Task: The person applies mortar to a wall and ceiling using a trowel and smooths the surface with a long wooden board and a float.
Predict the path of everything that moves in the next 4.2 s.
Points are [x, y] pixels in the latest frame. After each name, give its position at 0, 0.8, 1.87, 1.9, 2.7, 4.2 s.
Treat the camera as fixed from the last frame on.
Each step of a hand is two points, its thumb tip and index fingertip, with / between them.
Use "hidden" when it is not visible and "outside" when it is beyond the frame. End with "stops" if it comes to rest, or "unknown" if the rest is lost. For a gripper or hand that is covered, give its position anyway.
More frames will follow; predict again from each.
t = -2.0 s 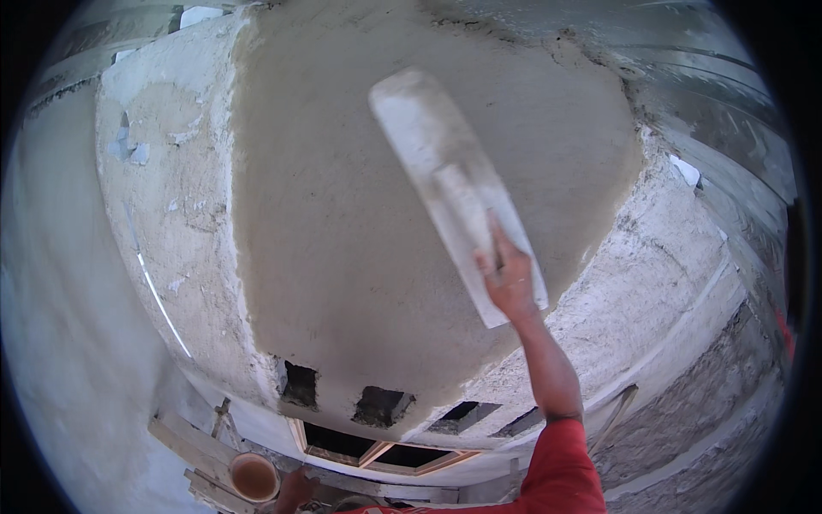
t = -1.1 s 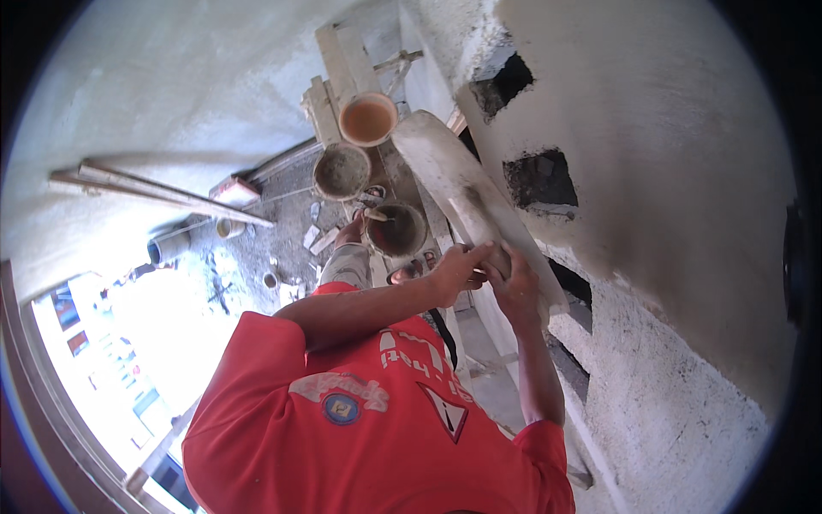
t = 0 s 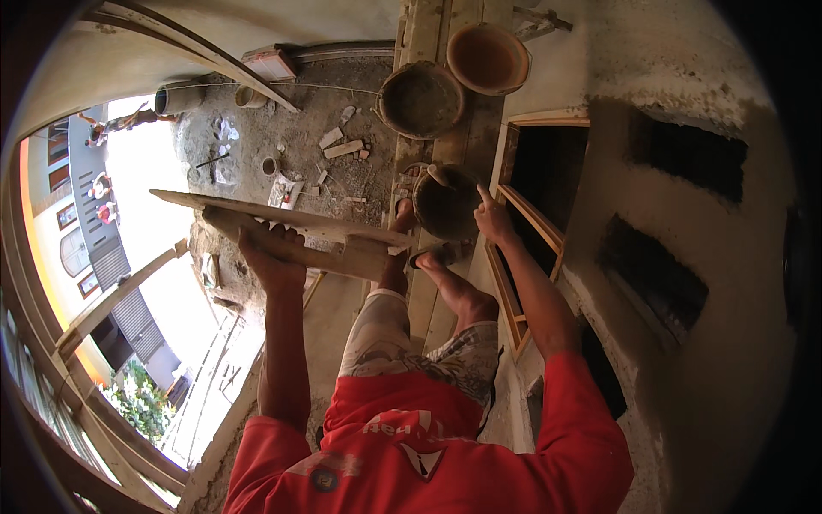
long wooden plastering float: [289, 231] [338, 220] [412, 187] [411, 186] [410, 184] [607, 199]
metal trowel with wooden handle: [448, 185] [470, 202] [447, 109] [446, 109] [426, 113] hidden
left hand: [242, 229]/[268, 217] [306, 219]/[327, 216] [399, 193]/[416, 193] [400, 192]/[416, 193] [399, 190]/[416, 190] [589, 174]/[602, 209]
right hand: [478, 210]/[483, 187] [495, 200]/[502, 190] [470, 119]/[465, 107] [470, 117]/[465, 107] [446, 128]/[442, 113] unknown

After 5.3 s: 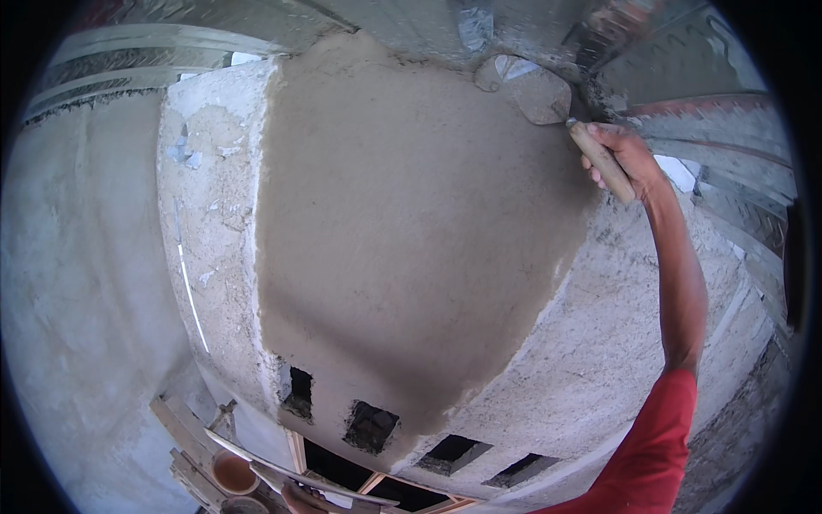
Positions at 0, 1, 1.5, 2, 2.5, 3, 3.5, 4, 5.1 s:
long wooden plastering float: [298, 481] [289, 472] [291, 482] [280, 489] [284, 484] [292, 488] outside outside outside
metal trowel with wooden handle: [563, 118] [616, 204] [508, 139] [560, 171] [552, 137] [611, 231] [372, 434] [295, 505] outside
left hand: [282, 483]/[296, 482] [278, 475]/[294, 476] [276, 486]/[292, 485] [265, 494]/[281, 490] [274, 492]/[291, 493] [276, 488]/[293, 486] outside/[297, 512] outside outside
right hand: [590, 124]/[581, 137] [631, 228]/[613, 224] [525, 157]/[509, 158] [568, 197]/[555, 193] [569, 152]/[556, 155] [619, 256]/[600, 254] [389, 444]/[378, 427] [310, 500]/[300, 496] [258, 508]/[251, 507]

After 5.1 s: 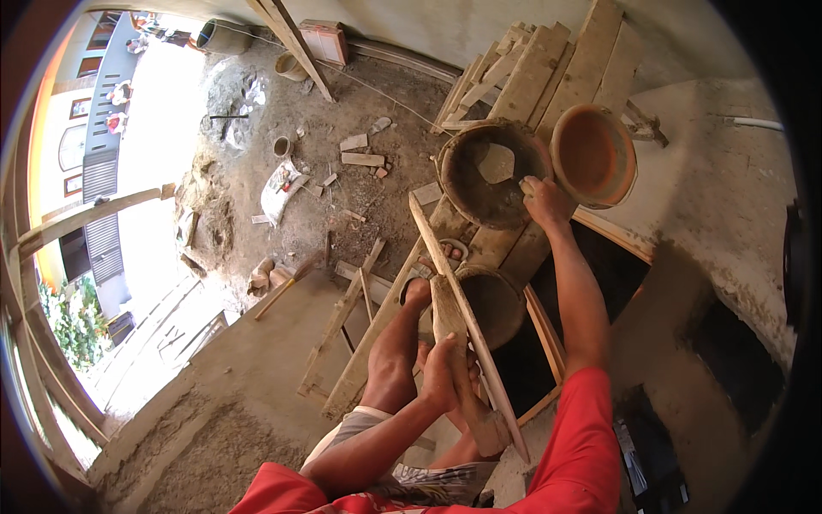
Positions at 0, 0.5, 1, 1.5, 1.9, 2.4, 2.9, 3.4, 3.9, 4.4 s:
long wooden plastering float: [466, 328] [465, 321] [466, 320] [603, 450] hidden hidden hidden hidden hidden hidden
metal trowel with wooden handle: [507, 173] [508, 179] [553, 210] hidden hidden hidden hidden hidden hidden hidden
left hand: [447, 337]/[465, 343] [448, 334]/[468, 342] [444, 322]/[464, 328] [582, 443]/[595, 456] unknown
right hand: [531, 197]/[528, 179] [529, 204]/[529, 183] [568, 243]/[572, 223] unknown

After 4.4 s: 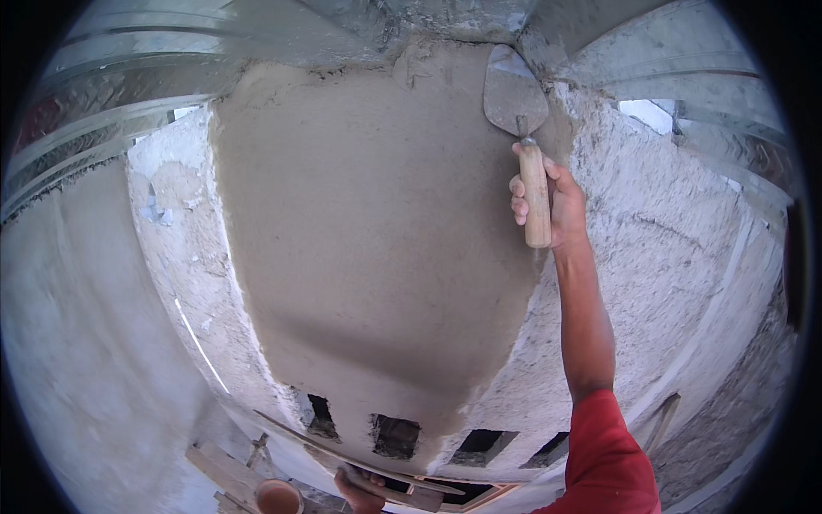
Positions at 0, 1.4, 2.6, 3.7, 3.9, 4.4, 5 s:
long wooden plastering float: [357, 465] [331, 479] [317, 485] [287, 493] [288, 493] [295, 489] [328, 367]
metal trowel with wooden handle: [523, 128] [495, 108] [547, 189] [394, 134] [387, 147] [442, 147] [597, 241]
left hand: [338, 468]/[359, 469] [311, 480]/[333, 483] [294, 484]/[314, 487] [266, 497]/[286, 498] [269, 496]/[289, 497] [276, 492]/[297, 495] [340, 406]/[338, 397]
right hand: [550, 158]/[516, 151] [511, 122]/[499, 132] [550, 219]/[530, 205] [387, 156]/[380, 158] [381, 172]/[377, 170] [438, 179]/[439, 171] [597, 279]/[587, 265]

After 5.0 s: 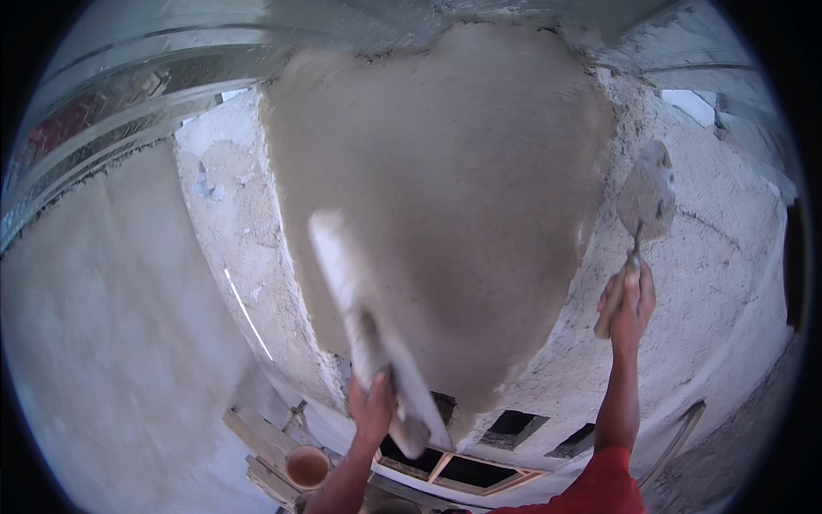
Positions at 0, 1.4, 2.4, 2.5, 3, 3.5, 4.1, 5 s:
long wooden plastering float: [375, 334] [489, 179] [563, 194] [571, 210] [535, 204] [548, 169] [561, 219] [452, 161]
metal trowel with wooden handle: [640, 229] [654, 289] [659, 295] [662, 297] [668, 305] [666, 305] [656, 306] [646, 299]
left hand: [383, 372]/[382, 363] [504, 193]/[477, 198] [581, 228]/[550, 229] [583, 249]/[554, 247] [555, 237]/[525, 235] [566, 189]/[534, 190] [571, 264]/[541, 257] [457, 189]/[425, 188]
right hand: [637, 268]/[630, 252] [654, 323]/[642, 310] [658, 327]/[648, 315] [660, 329]/[650, 317] [664, 339]/[656, 325] [664, 340]/[654, 325] [653, 342]/[643, 328] [644, 335]/[637, 320]

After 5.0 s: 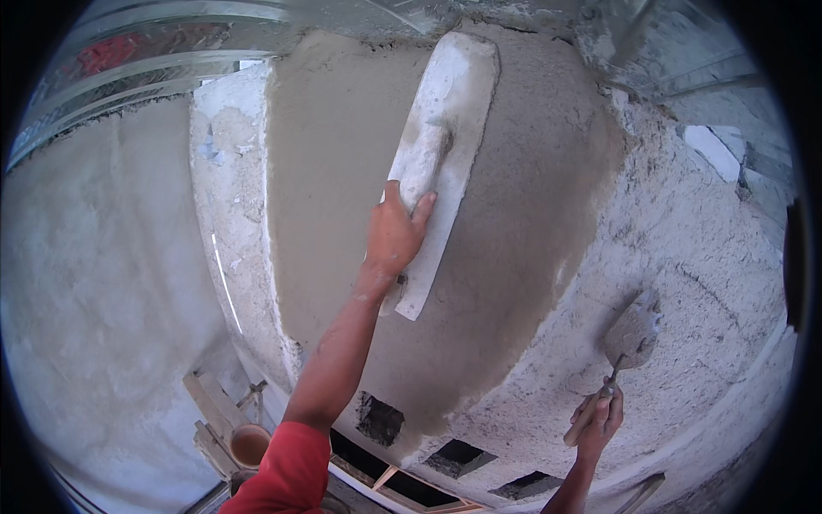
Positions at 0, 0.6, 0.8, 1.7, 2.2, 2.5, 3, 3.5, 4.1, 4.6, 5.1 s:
long wooden plastering float: [434, 167] [388, 213] [410, 240] [494, 180] [532, 208] [536, 252] [547, 259] [553, 247] [461, 202] [491, 204] [532, 209]
metal trowel with wooden handle: [620, 359] [616, 371] [608, 369] [615, 378] [612, 380] [608, 377] [625, 388] stops
left hand: [433, 197]/[401, 191] [390, 235]/[375, 237] [413, 264]/[396, 262] [510, 198]/[475, 197] [544, 245]/[505, 236] [535, 301]/[504, 289] [543, 306]/[513, 293] [552, 289]/[523, 277] [470, 229]/[440, 224] [503, 232]/[469, 222] [547, 247]/[509, 235]
right hand: [608, 397]/[605, 379] [606, 408]/[599, 391] [599, 407]/[593, 391] [606, 414]/[598, 398] [602, 413]/[595, 398] [599, 412]/[591, 398] [611, 421]/[605, 405] stops

